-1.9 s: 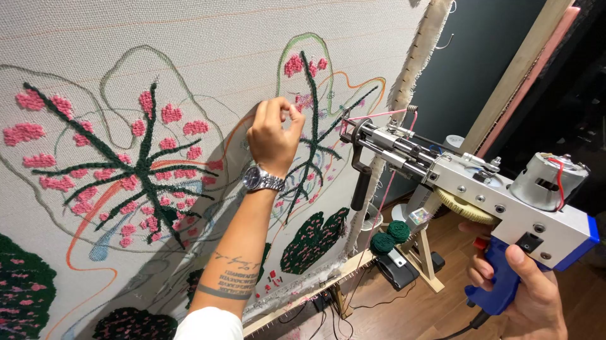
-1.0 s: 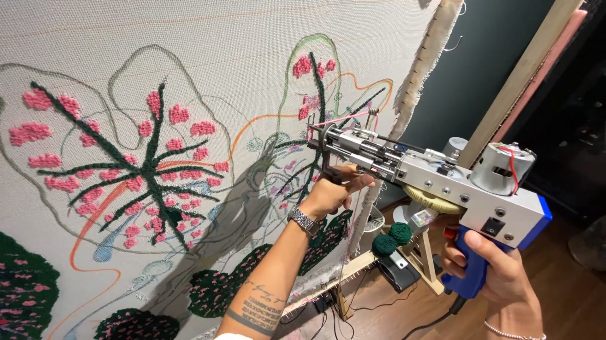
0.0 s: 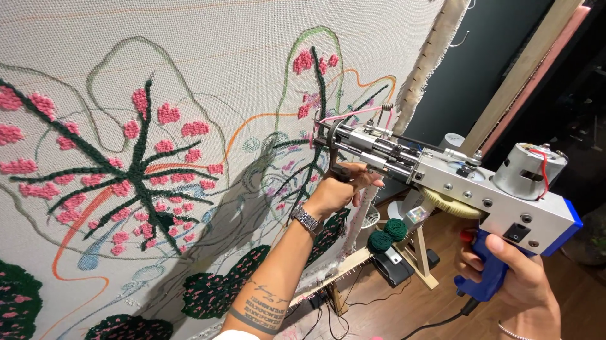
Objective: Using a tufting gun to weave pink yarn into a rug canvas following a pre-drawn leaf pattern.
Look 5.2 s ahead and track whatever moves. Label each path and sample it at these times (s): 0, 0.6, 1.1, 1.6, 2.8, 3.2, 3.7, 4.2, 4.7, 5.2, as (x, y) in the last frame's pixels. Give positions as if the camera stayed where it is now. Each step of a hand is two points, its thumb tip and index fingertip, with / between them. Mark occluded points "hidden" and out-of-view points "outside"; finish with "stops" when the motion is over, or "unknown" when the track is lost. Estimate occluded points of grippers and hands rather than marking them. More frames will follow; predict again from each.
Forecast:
silver and blue tufting gun: (461, 189) (466, 190) (490, 203) (492, 209) (482, 210) (472, 208) (479, 226) (495, 226) (507, 238) (519, 246)
pink yarn strand: (355, 112) (357, 112) (374, 118) (381, 127) (380, 138) (374, 144) (378, 154) (391, 158) (398, 165) (403, 169)
left hand: (373, 174)/(379, 180) (377, 174)/(375, 186) (323, 144)/(335, 130) (331, 146)/(337, 145) (383, 206)/(381, 177) (389, 201)/(393, 202) (376, 214)/(383, 198) (367, 197)/(364, 188) (354, 174)/(363, 173) (357, 183)/(365, 176)
right hand: (496, 242)/(478, 223) (501, 241)/(481, 222) (539, 260)/(498, 239) (536, 265)/(484, 240) (531, 269)/(484, 246) (513, 260)/(491, 236) (487, 270)/(477, 263) (511, 276)/(505, 260) (518, 288)/(513, 268) (529, 297)/(525, 279)

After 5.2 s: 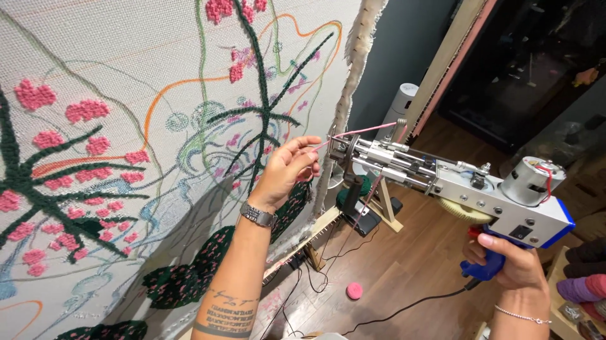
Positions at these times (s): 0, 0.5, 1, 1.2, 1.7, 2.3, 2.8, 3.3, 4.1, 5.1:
silver and blue tufting gun: (473, 192) (470, 193) (452, 191) (455, 194) (456, 187) (435, 137) (415, 117) (398, 114) (363, 130) (374, 114)
pink yarn strand: (360, 131) (363, 130) (349, 133) (351, 132) (351, 126) (310, 69) (288, 49) (278, 45) (253, 42) (261, 30)
left hand: (313, 154)/(320, 144) (327, 233)/(324, 187) (354, 231)/(359, 217) (348, 230)/(350, 226) (342, 210)/(343, 186) (339, 141)/(338, 133) (323, 125)/(320, 119) (315, 120)/(310, 114) (283, 134)/(288, 113) (288, 133)/(291, 106)
right hand: (484, 238)/(479, 222) (485, 241)/(477, 223) (470, 240)/(460, 224) (472, 241)/(461, 226) (474, 237)/(463, 226) (462, 193)/(441, 173) (439, 177)/(427, 162) (420, 172)/(408, 152) (377, 186)/(374, 169) (386, 173)/(381, 168)

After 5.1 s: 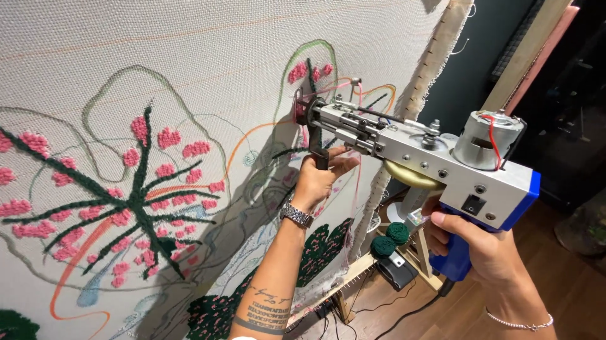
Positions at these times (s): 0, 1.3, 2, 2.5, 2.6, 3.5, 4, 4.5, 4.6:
silver and blue tufting gun: (423, 162) (490, 191) (532, 197) (536, 213) (533, 212) (487, 197) (478, 195) (407, 189) (396, 192)
pink yarn strand: (329, 90) (364, 110) (411, 110) (412, 132) (409, 132) (369, 134) (359, 133) (286, 159) (273, 167)
left hand: (339, 173)/(343, 150) (402, 186)/(403, 176) (426, 201)/(424, 202) (434, 218)/(425, 220) (430, 218)/(423, 221) (397, 199)/(397, 194) (387, 199)/(388, 194) (322, 206)/(333, 209) (312, 215)/(323, 216)
right hand: (436, 215)/(431, 211) (517, 247)/(500, 227) (571, 266)/(527, 248) (570, 275)/(537, 258) (571, 273)/(540, 258) (521, 249)/(492, 234) (514, 246)/(490, 222) (451, 229)/(433, 220) (443, 230)/(420, 225)

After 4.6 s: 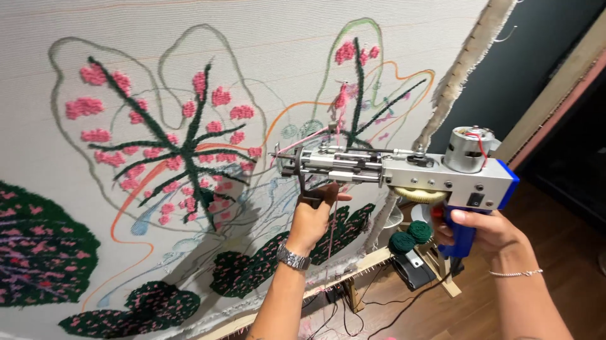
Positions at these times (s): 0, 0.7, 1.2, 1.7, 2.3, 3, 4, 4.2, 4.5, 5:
silver and blue tufting gun: (419, 177) (301, 191) (292, 199) (292, 207) (299, 216) (302, 223) (306, 227) (308, 225) (321, 221) (311, 229)
pink yarn strand: (303, 140) (185, 198) (181, 208) (180, 212) (190, 214) (194, 213) (199, 213) (201, 211) (218, 202) (206, 211)
left hand: (334, 187)/(344, 191) (247, 221)/(262, 225) (243, 232)/(256, 230) (240, 232)/(255, 233) (245, 234)/(255, 232) (252, 236)/(252, 230) (255, 238)/(254, 232) (258, 237)/(259, 232) (272, 229)/(277, 231) (261, 237)/(263, 241)
right hand: (460, 218)/(437, 213) (343, 101)/(353, 99) (350, 122)/(361, 125) (347, 97)/(350, 99) (339, 113)/(344, 113) (341, 119)/(343, 118) (340, 125)/(343, 126) (343, 151)/(340, 144) (343, 122)/(343, 119) (343, 123)/(346, 125)

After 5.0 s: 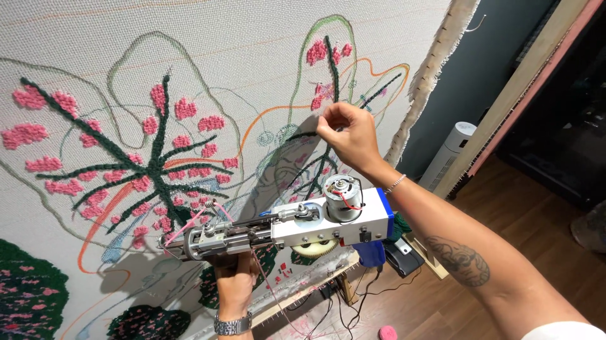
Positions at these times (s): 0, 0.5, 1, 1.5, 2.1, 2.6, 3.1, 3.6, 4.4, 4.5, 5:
silver and blue tufting gun: (298, 231) (328, 204) (444, 170) (485, 163) (476, 156) (457, 149) (442, 149) (450, 150) (500, 166) (500, 165) (485, 162)
pink yarn strand: (187, 225) (228, 182) (323, 123) (369, 90) (364, 83) (357, 77) (350, 72) (356, 68) (390, 83) (388, 84) (370, 86)
left hand: (247, 246)/(250, 249) (268, 218)/(280, 229) (355, 178)/(360, 176) (389, 153)/(389, 150) (386, 147)/(388, 152) (373, 139)/(380, 143) (361, 133)/(367, 142) (368, 131)/(371, 137) (410, 157)/(403, 152) (409, 157)/(404, 153) (391, 154)/(390, 149)
right hand: (320, 121)/(323, 123) (414, 156)/(381, 177) (482, 218)/(462, 208) (501, 210)/(484, 206) (494, 201)/(480, 198) (477, 196)/(473, 197) (455, 192)/(454, 188) (460, 192)/(460, 191) (515, 219)/(511, 205) (511, 219)/(507, 210) (499, 209)/(480, 197)

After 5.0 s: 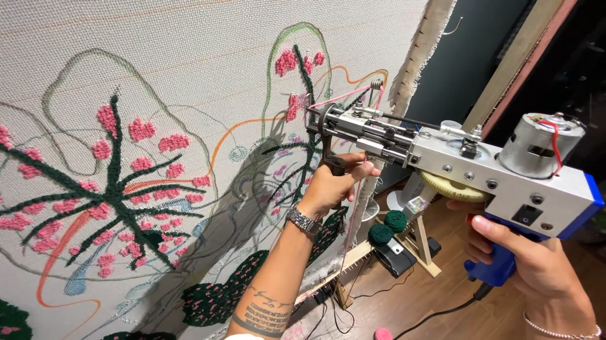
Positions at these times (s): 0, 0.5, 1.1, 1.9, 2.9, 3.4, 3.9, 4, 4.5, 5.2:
silver and blue tufting gun: (461, 170) (446, 163) (423, 157) (428, 151) (485, 176) (480, 180) (479, 182) (480, 182) (465, 178) (443, 167)
pink yarn strand: (341, 96) (335, 94) (323, 86) (328, 77) (380, 88) (374, 98) (373, 102) (372, 103) (355, 104) (334, 100)
left hand: (367, 165)/(367, 159) (364, 164)/(367, 161) (353, 155)/(352, 159) (350, 153)/(352, 145) (292, 111)/(280, 107) (285, 115)/(280, 117) (286, 111)/(283, 107) (284, 113)/(281, 112) (335, 159)/(329, 148) (362, 172)/(359, 174)
right hand: (477, 219)/(459, 206) (466, 208)/(455, 189) (437, 204)/(436, 198) (446, 202)/(451, 205) (506, 232)/(489, 219) (502, 235)/(488, 226) (502, 238)/(487, 224) (502, 239)/(487, 226) (490, 233)/(477, 212) (473, 218)/(461, 194)

